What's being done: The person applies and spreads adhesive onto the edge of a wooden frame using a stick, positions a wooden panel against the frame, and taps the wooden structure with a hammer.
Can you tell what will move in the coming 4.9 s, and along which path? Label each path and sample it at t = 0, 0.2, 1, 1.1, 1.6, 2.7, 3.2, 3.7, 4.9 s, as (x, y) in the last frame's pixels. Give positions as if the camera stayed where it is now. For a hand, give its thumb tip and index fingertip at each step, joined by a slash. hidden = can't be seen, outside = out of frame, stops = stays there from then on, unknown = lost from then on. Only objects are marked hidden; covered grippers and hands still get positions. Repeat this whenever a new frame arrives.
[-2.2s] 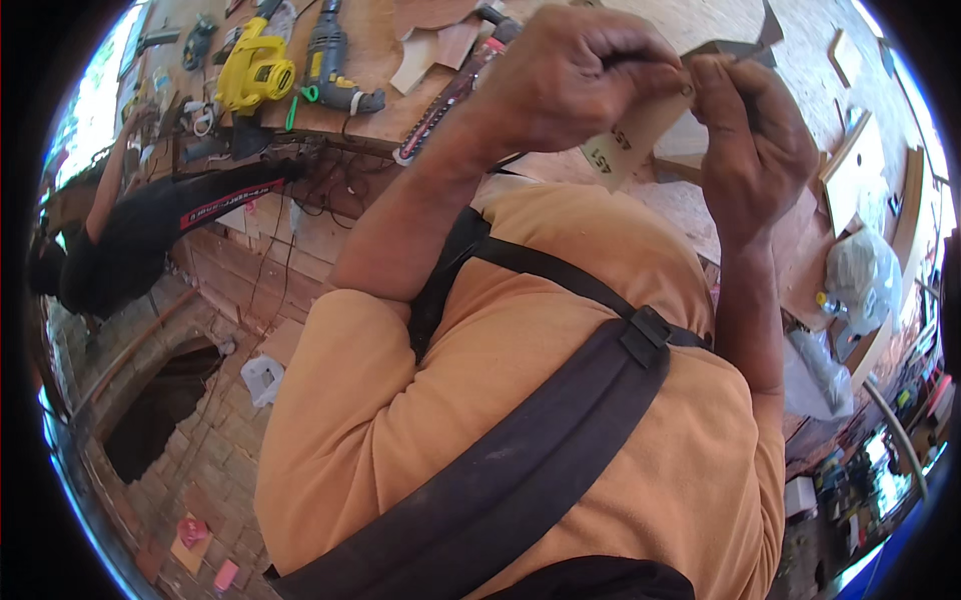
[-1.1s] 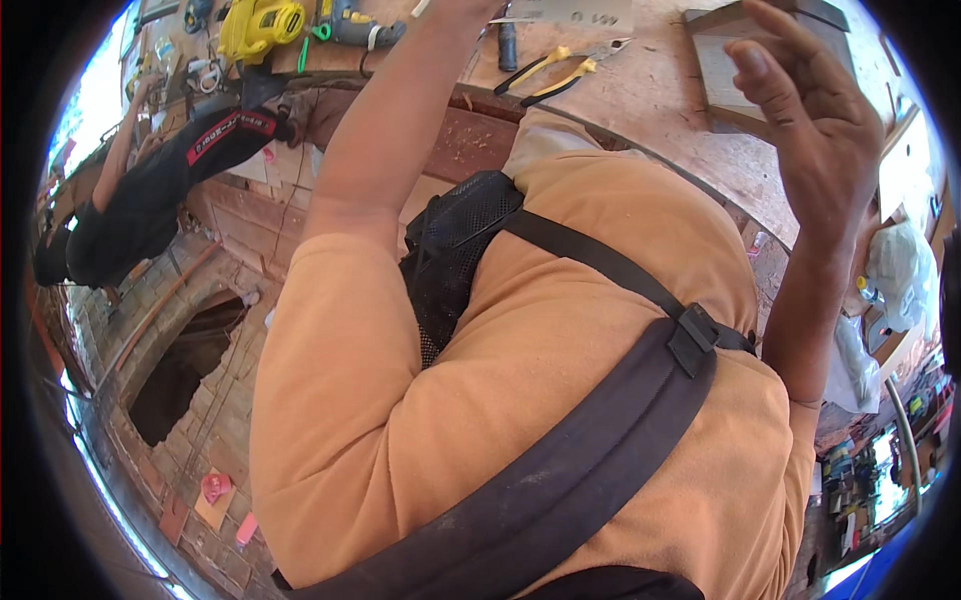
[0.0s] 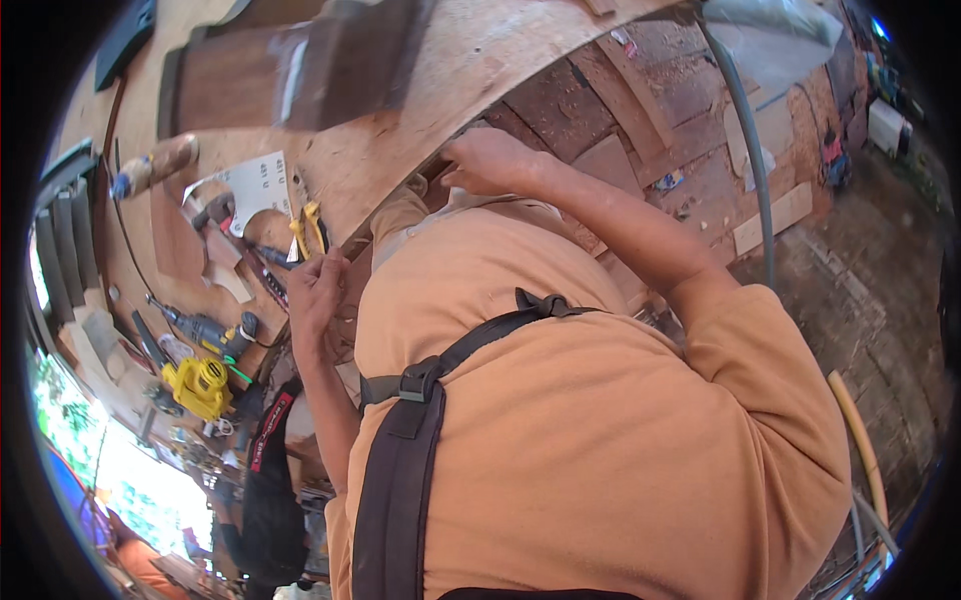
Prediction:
left hand: (333, 252)/(344, 266) (357, 227)/(353, 233) (419, 181)/(411, 168) (427, 170)/(417, 156) (510, 99)/(510, 66) (513, 77)/(517, 28) (528, 77)/(529, 27) (518, 74)/(524, 15) (405, 86)/(390, 25)
right hand: (452, 183)/(462, 167) (528, 173)/(536, 164) (558, 242)/(563, 240) (582, 216)/(585, 216) (624, 220)/(627, 220) (657, 203)/(659, 198) (606, 143)/(608, 133) (571, 131)/(576, 123) (558, 87)/(571, 89)

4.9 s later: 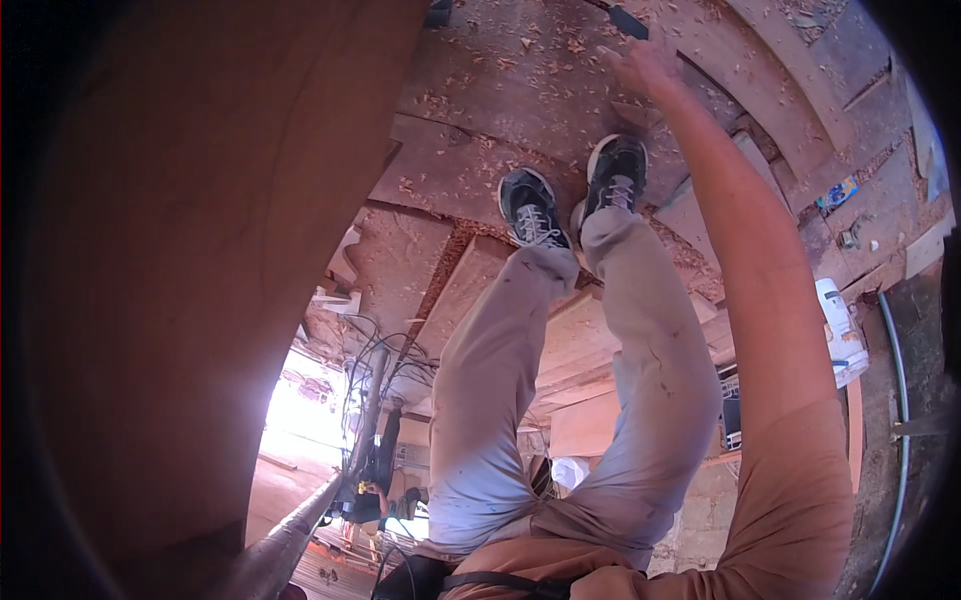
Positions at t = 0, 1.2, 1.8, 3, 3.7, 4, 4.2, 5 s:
small black sandpaper strip with pale back: (628, 22) (473, 598) outside outside outside outside outside outside
left hand: (239, 528)/(181, 537) (315, 513)/(206, 529) outside outside outside outside outside outside
right hand: (601, 54)/(633, 42) (504, 580)/(517, 577) outside (214, 589)/(181, 577) (211, 590)/(182, 581) stops

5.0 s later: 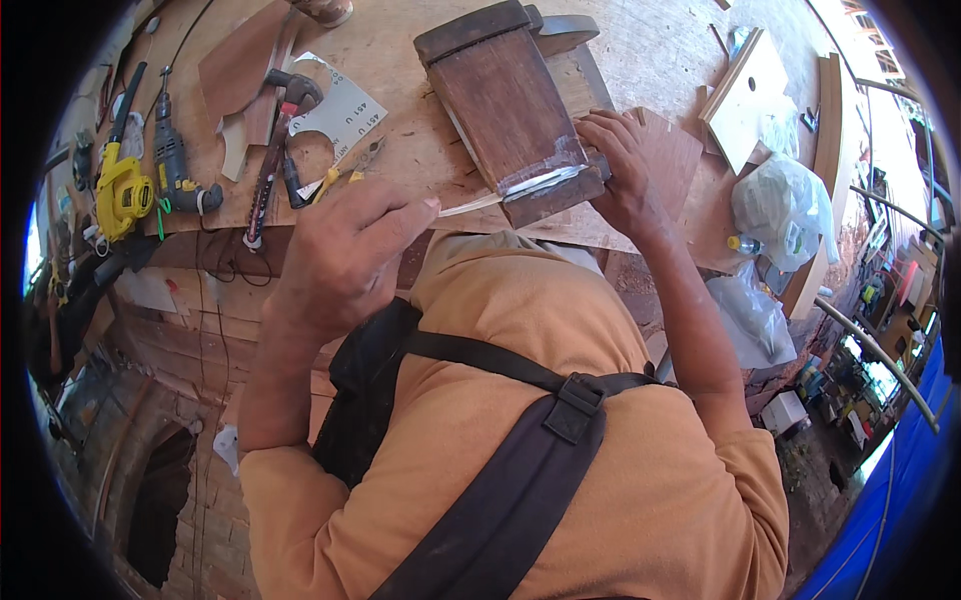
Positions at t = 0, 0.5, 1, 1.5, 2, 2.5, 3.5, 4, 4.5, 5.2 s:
small black sandpaper strip with pale back: (480, 202) (550, 181) (530, 190) (512, 198) (483, 201) (503, 175) (411, 168) (408, 165) (444, 186) (669, 215)
dark wooden shelf with curved sides: (510, 112) (497, 112) (485, 84) (504, 111) (533, 111) (549, 105) (529, 100) (531, 98) (511, 89) (483, 86)
left hand: (405, 232)/(432, 206) (482, 199)/(521, 168) (538, 198)/(570, 170) (443, 232)/(467, 210) (422, 216)/(443, 203) (465, 179)/(473, 165) (400, 188)/(390, 174) (399, 185)/(392, 175) (401, 216)/(401, 187) (637, 222)/(635, 214)
right hand: (575, 172)/(576, 123) (561, 181)/(571, 121) (560, 180)/(567, 122) (572, 177)/(572, 123) (582, 167)/(585, 123) (593, 161)/(594, 125) (567, 184)/(595, 110) (552, 215)/(611, 97) (539, 183)/(566, 114) (622, 261)/(607, 241)

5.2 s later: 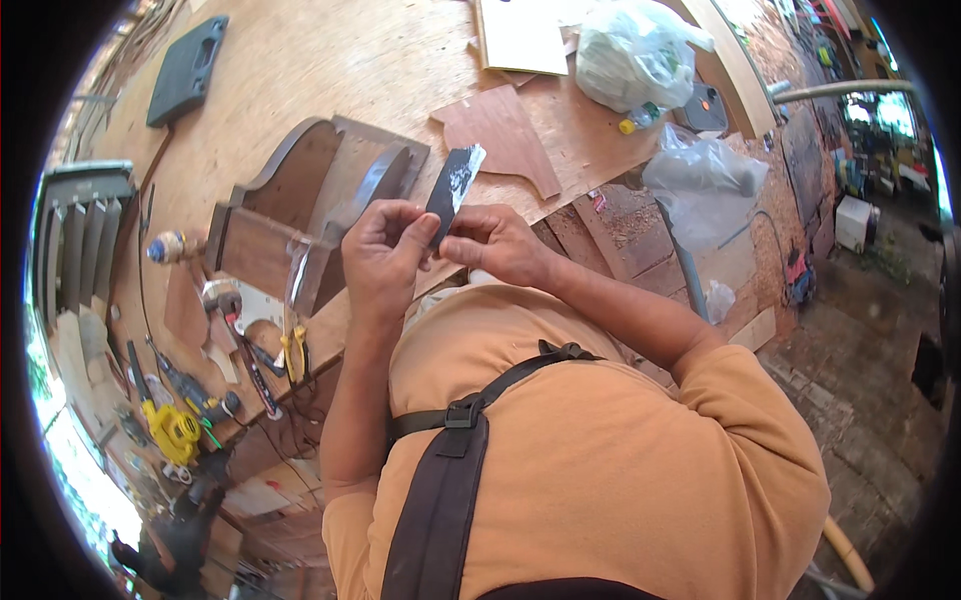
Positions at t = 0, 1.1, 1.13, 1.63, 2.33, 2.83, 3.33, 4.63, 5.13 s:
small black sandpaper strip with pale back: (453, 187) (605, 140) (605, 140) (601, 148) (601, 148) (591, 145) (575, 101) (531, 85) (531, 85)
dark wooden shelf with curved sides: (308, 217) (308, 217) (308, 217) (308, 217) (308, 217) (308, 217) (308, 217) (330, 196) (327, 186)
left hand: (429, 220)/(422, 216) (423, 271)/(412, 255) (424, 271)/(412, 255) (424, 271)/(412, 251) (413, 273)/(400, 251) (413, 274)/(401, 251) (415, 277)/(399, 256) (362, 286)/(299, 227) (356, 263)/(288, 197)
right hand: (443, 259)/(430, 252) (610, 159)/(611, 157) (612, 157)/(613, 154) (610, 168)/(619, 154) (605, 165)/(613, 149) (594, 161)/(600, 157) (571, 101)/(572, 99) (360, 283)/(333, 166) (367, 209)/(349, 127)

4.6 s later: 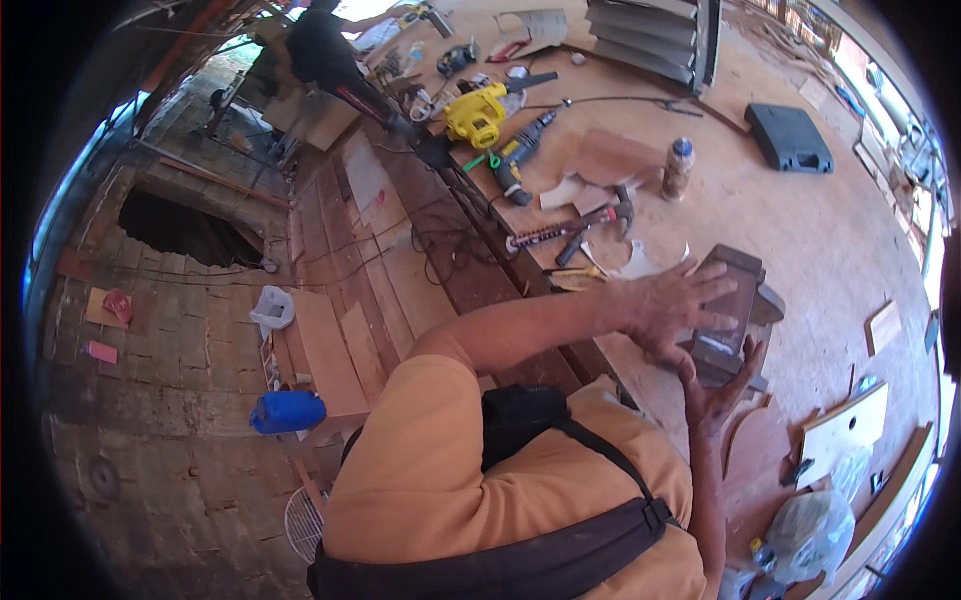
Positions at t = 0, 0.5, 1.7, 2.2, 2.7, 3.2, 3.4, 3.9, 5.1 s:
dark wooden shelf with curved sides: (724, 322) (727, 316) (745, 323) (736, 324) (743, 331) (744, 327) (743, 328) (741, 326) (744, 340)
left hand: (687, 375)/(732, 323) (696, 365)/(753, 313) (710, 370)/(772, 353) (710, 351)/(761, 362) (724, 343)/(771, 351) (728, 366)/(755, 349) (739, 359)/(763, 350) (729, 350)/(780, 358) (724, 287)/(721, 255)
right hand: (682, 368)/(766, 345) (739, 377)/(781, 343) (812, 368)/(780, 341) (811, 369)/(778, 342) (810, 369)/(778, 342) (810, 367)/(779, 338) (810, 367)/(781, 337) (814, 368)/(785, 338) (803, 367)/(790, 360)

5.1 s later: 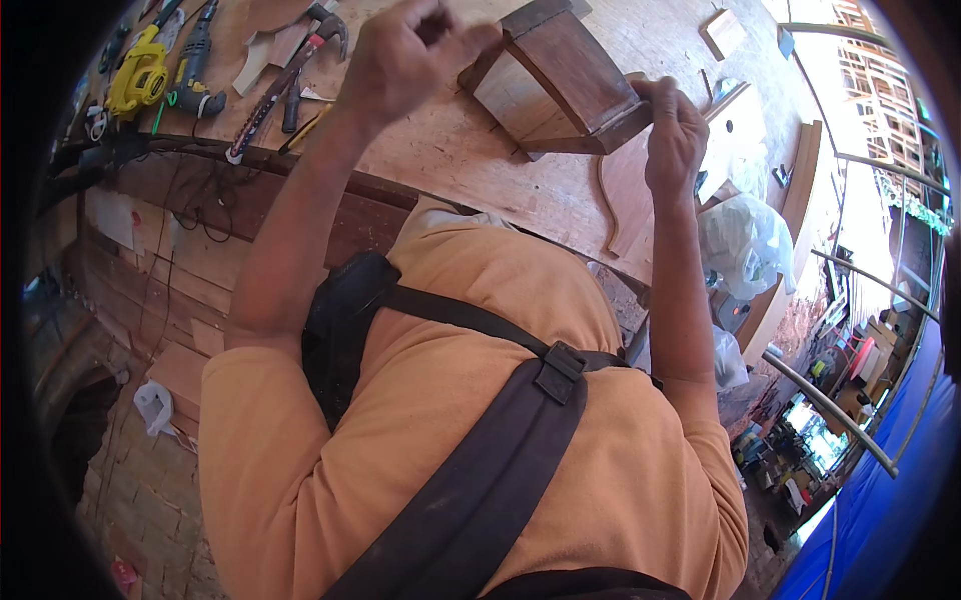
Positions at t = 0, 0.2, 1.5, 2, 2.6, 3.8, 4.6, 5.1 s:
dark wooden shelf with curved sides: (559, 82) (555, 81) (566, 75) (562, 71) (562, 74) (572, 77) (534, 71) (534, 71)
left hand: (497, 31)/(474, 0) outside outside outside outside outside (408, 104)/(404, 99) (371, 175)/(363, 187)
right hand: (666, 87)/(636, 84) (720, 116)/(667, 62) (718, 138)/(650, 65) (685, 96)/(619, 52) (689, 105)/(622, 58) (666, 84)/(649, 53) (592, 272)/(583, 279) (623, 248)/(605, 261)

